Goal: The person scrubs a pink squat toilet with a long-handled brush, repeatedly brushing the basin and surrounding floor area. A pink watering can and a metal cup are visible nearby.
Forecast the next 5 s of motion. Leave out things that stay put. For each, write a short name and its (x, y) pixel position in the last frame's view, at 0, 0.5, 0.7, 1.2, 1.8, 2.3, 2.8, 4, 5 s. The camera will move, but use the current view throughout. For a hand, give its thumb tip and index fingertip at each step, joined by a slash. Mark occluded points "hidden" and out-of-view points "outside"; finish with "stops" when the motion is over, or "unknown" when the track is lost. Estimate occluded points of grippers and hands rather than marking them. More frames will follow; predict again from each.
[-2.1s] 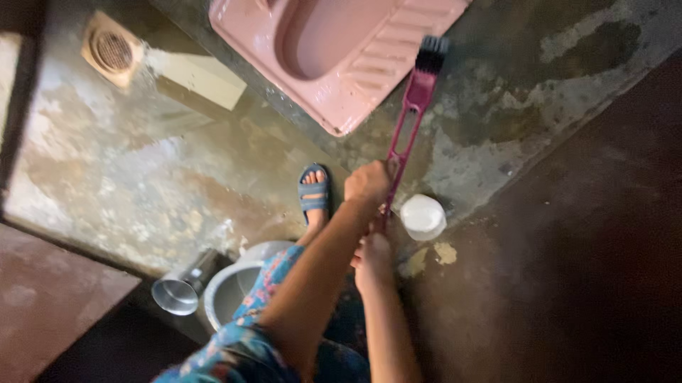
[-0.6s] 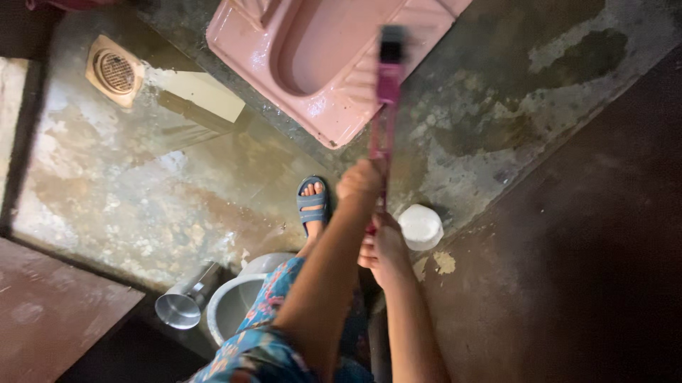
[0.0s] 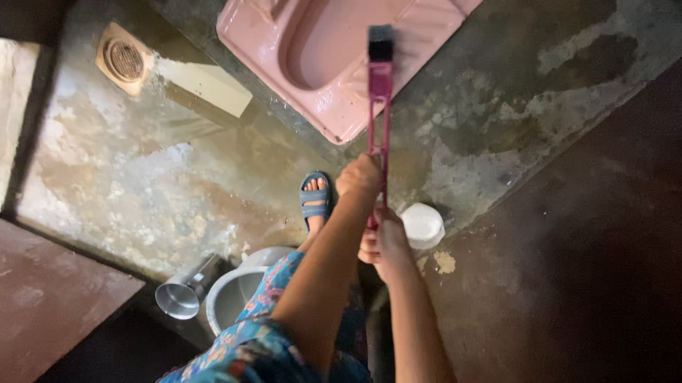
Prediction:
magenta long-handled toilet brush: (378, 128) (382, 131) (371, 135) (339, 136) (355, 151) (370, 144) (367, 138) (365, 136) (384, 157)
left hand: (379, 150)/(369, 165) (377, 155)/(370, 173) (369, 161)/(360, 173) (339, 161)/(336, 177) (352, 175)/(346, 189) (366, 167)/(358, 182) (360, 167)/(354, 182) (358, 164)/(353, 180) (371, 189)/(369, 198)
right hand: (382, 205)/(377, 222) (377, 210)/(369, 227) (369, 212)/(360, 232) (348, 209)/(337, 227) (360, 225)/(351, 236) (374, 222)/(362, 230) (370, 214)/(360, 230) (362, 214)/(360, 226) (371, 243)/(363, 248)

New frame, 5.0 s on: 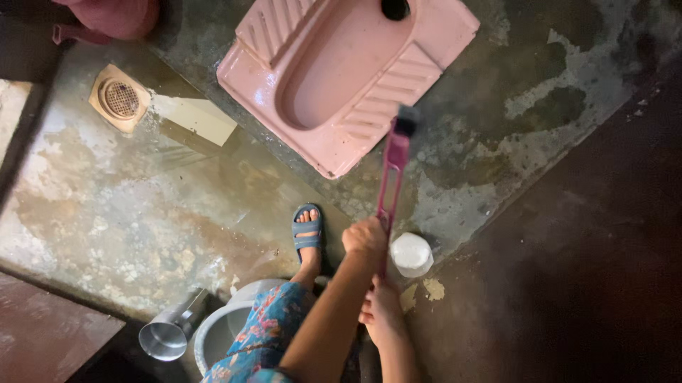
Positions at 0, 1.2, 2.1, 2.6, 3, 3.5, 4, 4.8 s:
magenta long-handled toilet brush: (389, 195) (364, 184) (369, 198) (377, 200) (365, 199) (369, 189) (360, 189) (379, 190)
left hand: (376, 223)/(374, 231) (359, 209)/(353, 222) (368, 222)/(358, 238) (375, 225)/(367, 240) (368, 226)/(362, 240) (370, 215)/(363, 230) (359, 213)/(353, 228) (377, 216)/(368, 232)
right hand: (377, 275)/(370, 280) (361, 256)/(359, 270) (364, 273)/(358, 291) (376, 282)/(372, 297) (374, 276)/(368, 291) (370, 269)/(364, 279) (367, 263)/(362, 281) (383, 267)/(380, 287)

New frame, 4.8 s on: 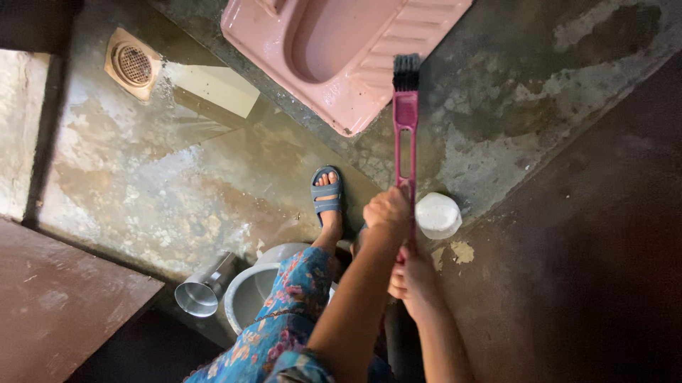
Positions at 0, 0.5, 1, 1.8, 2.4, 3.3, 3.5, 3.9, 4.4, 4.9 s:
magenta long-handled toilet brush: (405, 157) (402, 153) (401, 155) (422, 141) (405, 136) (429, 125) (432, 127) (430, 124) (423, 129) (388, 128)
left hand: (403, 185)/(395, 204) (399, 180)/(393, 197) (393, 186)/(389, 198) (408, 167)/(402, 180) (393, 167)/(387, 181) (416, 162)/(407, 174) (419, 163)/(409, 172) (420, 158)/(412, 171) (417, 166)/(409, 180) (387, 164)/(380, 177)
right hand: (408, 239)/(405, 260) (399, 235)/(397, 252) (397, 241)/(389, 254) (407, 220)/(398, 233) (393, 219)/(390, 231) (419, 215)/(408, 227) (420, 216)/(415, 231) (420, 216)/(409, 225) (418, 221)/(410, 228) (389, 215)/(387, 219)

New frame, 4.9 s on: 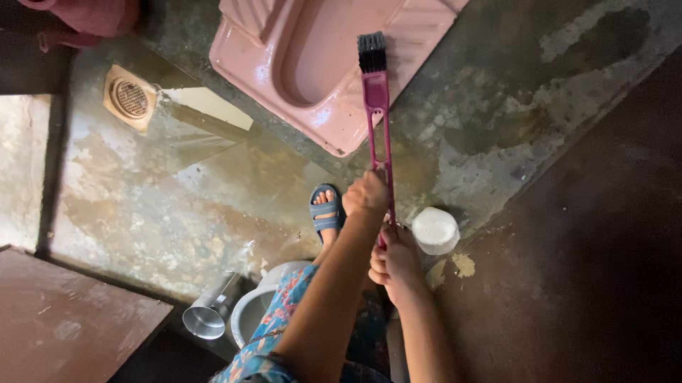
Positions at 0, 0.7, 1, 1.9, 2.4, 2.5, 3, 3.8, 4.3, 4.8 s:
magenta long-handled toilet brush: (379, 138) (398, 142) (389, 144) (404, 130) (386, 139) (409, 131) (398, 143) (439, 127) (432, 112) (367, 167)
left hand: (383, 175)/(378, 188) (396, 173)/(388, 187) (392, 169)/(383, 188) (399, 162)/(392, 177) (386, 166)/(379, 178) (401, 165)/(393, 176) (398, 169)/(389, 184) (423, 173)/(411, 167) (420, 145)/(405, 152) (359, 184)/(347, 190)
right hand: (387, 229)/(384, 233) (400, 228)/(394, 241) (395, 228)/(392, 241) (401, 215)/(396, 231) (393, 220)/(389, 226) (407, 215)/(402, 231) (403, 221)/(402, 236) (424, 211)/(419, 222) (416, 196)/(410, 217) (343, 238)/(346, 255)

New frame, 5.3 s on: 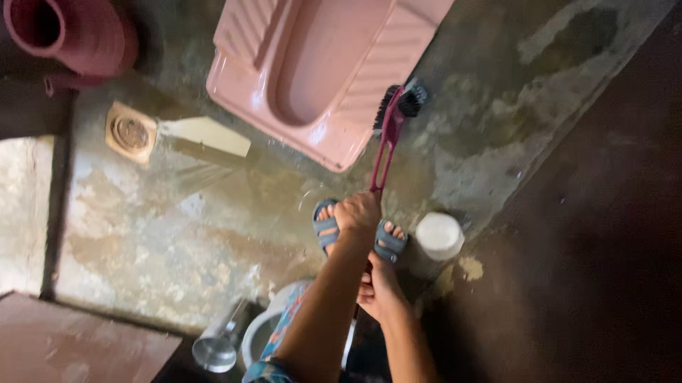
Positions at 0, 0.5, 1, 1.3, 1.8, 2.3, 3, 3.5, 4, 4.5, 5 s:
magenta long-handled toilet brush: (379, 172) (404, 117) (370, 185) (368, 174) (348, 172) (337, 174) (327, 187) (356, 177) (375, 174) (345, 189) (360, 184)
left hand: (370, 199)/(367, 204) (392, 145)/(384, 150) (367, 192)/(360, 205) (365, 178)/(362, 187) (345, 181)/(335, 186) (330, 192)/(325, 200) (325, 202)/(317, 216) (349, 203)/(340, 219) (366, 208)/(359, 215) (345, 211)/(341, 226) (353, 209)/(347, 223)
right hand: (365, 248)/(368, 269) (381, 198)/(377, 211) (363, 244)/(347, 246) (362, 227)/(354, 231) (324, 229)/(315, 234) (309, 243)/(303, 237) (315, 252)/(313, 259) (335, 254)/(331, 261) (355, 257)/(353, 265) (339, 266)/(337, 278) (346, 261)/(343, 274)

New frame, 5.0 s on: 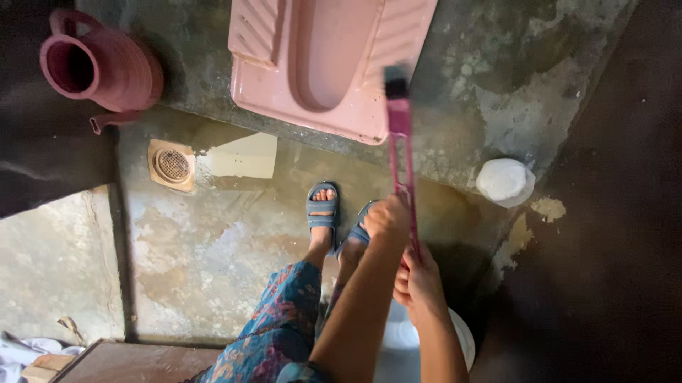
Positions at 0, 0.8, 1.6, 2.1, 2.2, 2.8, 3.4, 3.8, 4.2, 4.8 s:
magenta long-handled toilet brush: (402, 164) (403, 145) (413, 141) (399, 151) (409, 142) (411, 130) (403, 119) (400, 114) (362, 144) (283, 112)
left hand: (400, 192)/(396, 209) (404, 170)/(398, 188) (408, 173)/(402, 190) (396, 185)/(390, 202) (406, 175)/(396, 192) (403, 172)/(392, 176) (399, 163)/(388, 170) (398, 148)/(392, 166) (365, 163)/(359, 179) (298, 134)/(299, 153)
right hand: (407, 245)/(407, 258) (409, 225)/(406, 231) (410, 222)/(409, 238) (400, 232)/(399, 247) (404, 225)/(401, 237) (407, 214)/(403, 223) (400, 205)/(396, 222) (394, 198)/(395, 208) (362, 212)/(360, 225) (302, 190)/(295, 201)

